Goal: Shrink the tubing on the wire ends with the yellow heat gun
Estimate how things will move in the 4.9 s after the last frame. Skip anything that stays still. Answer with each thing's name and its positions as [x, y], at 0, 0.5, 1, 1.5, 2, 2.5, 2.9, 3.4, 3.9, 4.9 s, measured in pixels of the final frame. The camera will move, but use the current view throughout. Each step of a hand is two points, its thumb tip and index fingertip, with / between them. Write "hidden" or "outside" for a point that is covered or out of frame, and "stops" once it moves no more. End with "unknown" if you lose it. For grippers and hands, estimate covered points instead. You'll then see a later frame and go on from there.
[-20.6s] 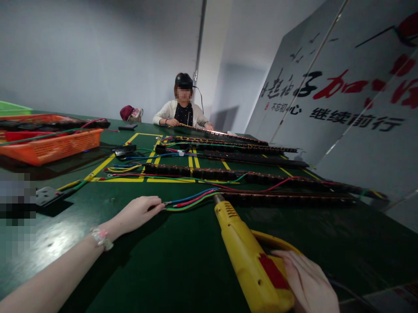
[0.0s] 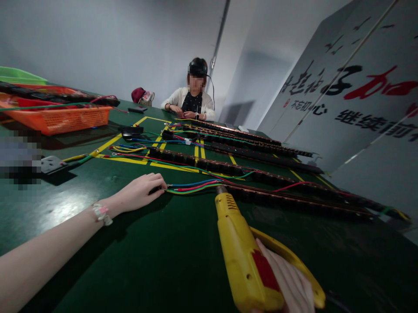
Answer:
yellow heat gun: [243, 252] [221, 255] [197, 259] [170, 263] [207, 259] [230, 251] [238, 248] [218, 259] [173, 263] [208, 258]
left hand: [164, 190]/[166, 191] [165, 187]/[165, 187] [165, 186]/[160, 189] [163, 184]/[158, 192] stops

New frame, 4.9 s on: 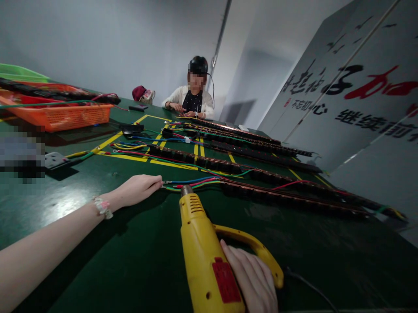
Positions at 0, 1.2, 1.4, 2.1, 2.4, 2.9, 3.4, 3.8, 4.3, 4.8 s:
yellow heat gun: [205, 250] [230, 241] [225, 243] [187, 252] [163, 252] [171, 253] [209, 251] [228, 248] [239, 242] [228, 249]
right hand: [227, 290]/[222, 244] [214, 297]/[249, 242] [206, 299]/[243, 241] [213, 288]/[208, 248] [190, 283]/[185, 245] [198, 289]/[190, 244] outside/[228, 254] [238, 308]/[250, 252] [245, 291]/[258, 247] outside/[248, 256]

